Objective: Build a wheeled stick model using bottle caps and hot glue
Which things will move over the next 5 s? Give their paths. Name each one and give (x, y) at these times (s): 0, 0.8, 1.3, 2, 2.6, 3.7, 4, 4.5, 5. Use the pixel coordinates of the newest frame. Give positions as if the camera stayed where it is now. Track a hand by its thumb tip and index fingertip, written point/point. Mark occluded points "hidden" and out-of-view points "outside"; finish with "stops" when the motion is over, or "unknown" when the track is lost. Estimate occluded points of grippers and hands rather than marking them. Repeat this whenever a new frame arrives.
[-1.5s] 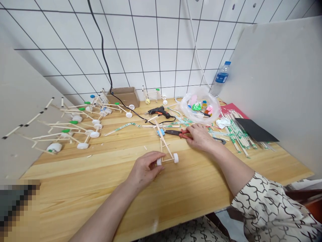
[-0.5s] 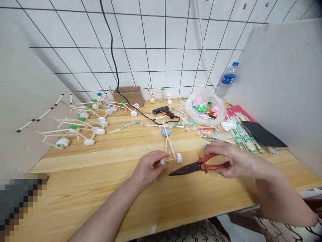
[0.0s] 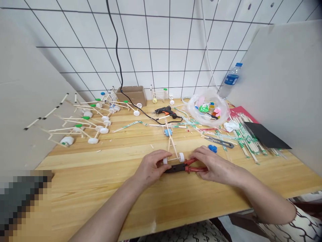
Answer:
left hand: (170, 165)/(174, 156) (169, 165)/(173, 156) (169, 163)/(173, 154) (169, 155)/(169, 155) (173, 154)/(171, 158) stops
right hand: (203, 171)/(189, 163) (175, 155)/(177, 156) (176, 151)/(177, 154) stops

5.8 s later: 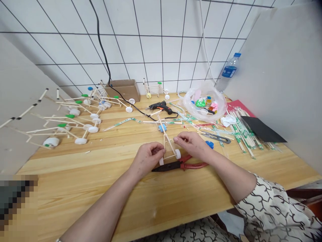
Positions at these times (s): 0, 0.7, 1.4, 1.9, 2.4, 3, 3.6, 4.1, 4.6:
right hand: (174, 139)/(181, 147) (175, 138)/(180, 147) (171, 148)/(172, 151) (171, 148)/(173, 151) (171, 148)/(172, 151) (176, 138)/(176, 142) (175, 111)/(176, 114) (165, 109)/(166, 107) (163, 108)/(165, 106)

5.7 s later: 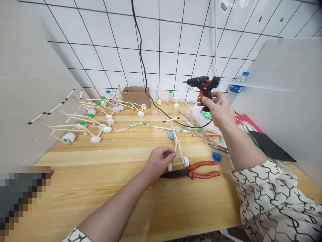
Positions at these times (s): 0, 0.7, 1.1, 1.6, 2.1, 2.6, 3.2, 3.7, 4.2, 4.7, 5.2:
black hot glue gun: (204, 86) (217, 118) (215, 125) (197, 129) (191, 138) (202, 130) (190, 135) (188, 138) (185, 142) (187, 140) (183, 144)
right hand: (201, 97)/(207, 96) (213, 131)/(214, 130) (211, 138)/(209, 131) (192, 143)/(195, 135) (185, 150)/(189, 144) (190, 140)/(190, 144) (185, 150)/(192, 143) (184, 153)/(189, 138) (184, 158)/(187, 138) (186, 158)/(191, 138) (185, 160)/(186, 139)

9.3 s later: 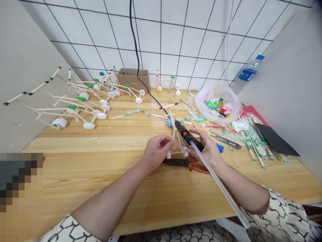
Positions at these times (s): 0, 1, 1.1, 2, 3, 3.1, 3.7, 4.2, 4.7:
black hot glue gun: (186, 134) (203, 127) (202, 128) (198, 131) (197, 131) (197, 131) (207, 128) (211, 121) (268, 103)
right hand: (186, 149)/(189, 132) (199, 140)/(203, 132) (197, 142)/(201, 134) (196, 144)/(198, 136) (195, 145)/(197, 136) (195, 145)/(197, 137) (203, 141)/(203, 140) (204, 131)/(206, 130) (246, 110)/(248, 114)

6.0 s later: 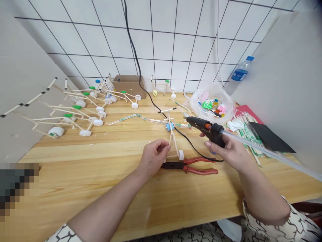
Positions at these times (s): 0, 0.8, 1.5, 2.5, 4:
black hot glue gun: (207, 129) (201, 130) (198, 132) (195, 126) (187, 121)
stick tricycle model with blue and white cap wheels: (172, 136) (170, 136) (172, 137) (164, 133) (167, 133)
left hand: (170, 147)/(169, 150) (170, 147)/(169, 150) (179, 149)/(174, 141) (172, 141)/(168, 140) (174, 143)/(170, 141)
right hand: (205, 142)/(202, 135) (200, 138)/(201, 129) (196, 141)/(197, 131) (198, 134)/(197, 125) (178, 158)/(177, 155)

